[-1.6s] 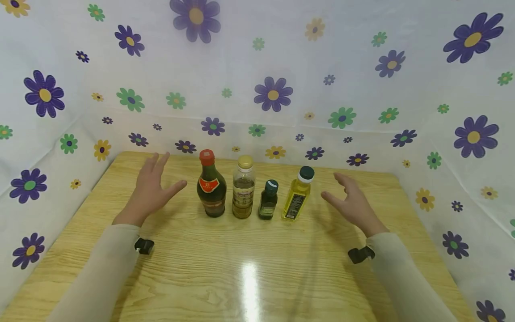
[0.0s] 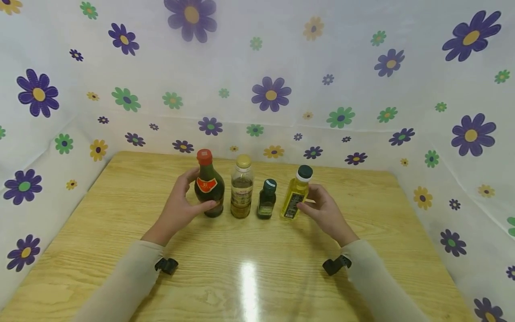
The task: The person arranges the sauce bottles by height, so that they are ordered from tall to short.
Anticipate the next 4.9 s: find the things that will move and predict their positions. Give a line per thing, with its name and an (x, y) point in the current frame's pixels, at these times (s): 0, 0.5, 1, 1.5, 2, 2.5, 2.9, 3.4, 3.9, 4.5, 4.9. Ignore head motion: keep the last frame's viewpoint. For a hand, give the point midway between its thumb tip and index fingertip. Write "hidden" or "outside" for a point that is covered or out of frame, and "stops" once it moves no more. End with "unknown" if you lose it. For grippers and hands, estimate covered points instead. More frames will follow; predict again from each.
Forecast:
dark green bottle with red cap: (209, 187) (209, 186) (209, 187) (210, 187) (209, 187) (209, 187) (209, 187) (208, 187) (206, 174) (207, 160) (208, 159)
left hand: (211, 183) (214, 185) (214, 185) (214, 184) (214, 185) (213, 185) (214, 185) (213, 185) (212, 173) (213, 159) (213, 157)

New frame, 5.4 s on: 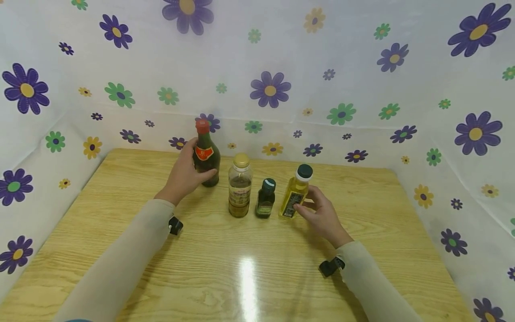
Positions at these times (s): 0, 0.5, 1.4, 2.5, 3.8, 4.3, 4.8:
left hand: (211, 155) (211, 153) (212, 153) (211, 155) (226, 178) (242, 174) (243, 176)

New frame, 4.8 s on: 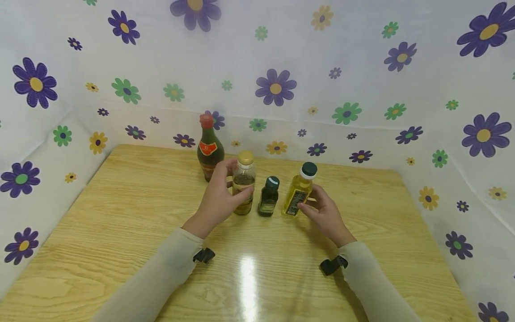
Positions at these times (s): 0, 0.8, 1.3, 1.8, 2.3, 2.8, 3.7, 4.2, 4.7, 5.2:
clear bottle with yellow cap: (244, 184) (244, 184) (244, 184) (244, 183) (244, 171) (243, 164) (244, 161) stops
left hand: (247, 174) (248, 174) (248, 174) (247, 174) (248, 160) (248, 153) (247, 149) stops

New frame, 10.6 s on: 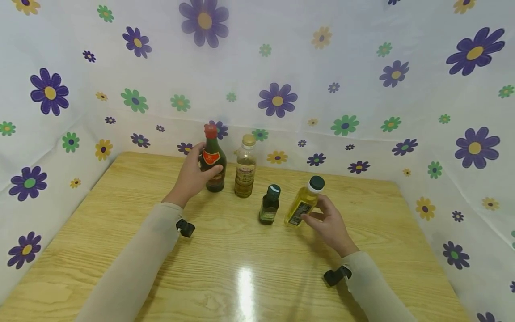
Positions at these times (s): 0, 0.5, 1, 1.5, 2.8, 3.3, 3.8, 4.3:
yellow oil bottle with dark green cap: (303, 202) (310, 198) (310, 190) (302, 180) (277, 173) stops
right hand: (305, 203) (311, 199) (311, 193) (302, 183) (280, 174) stops

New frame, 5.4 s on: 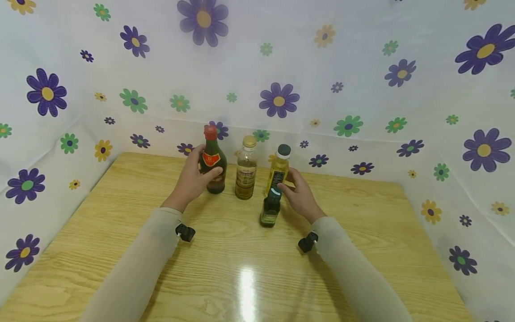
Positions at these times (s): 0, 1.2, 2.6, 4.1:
right hand: (280, 175) (306, 186) (273, 206) (274, 208)

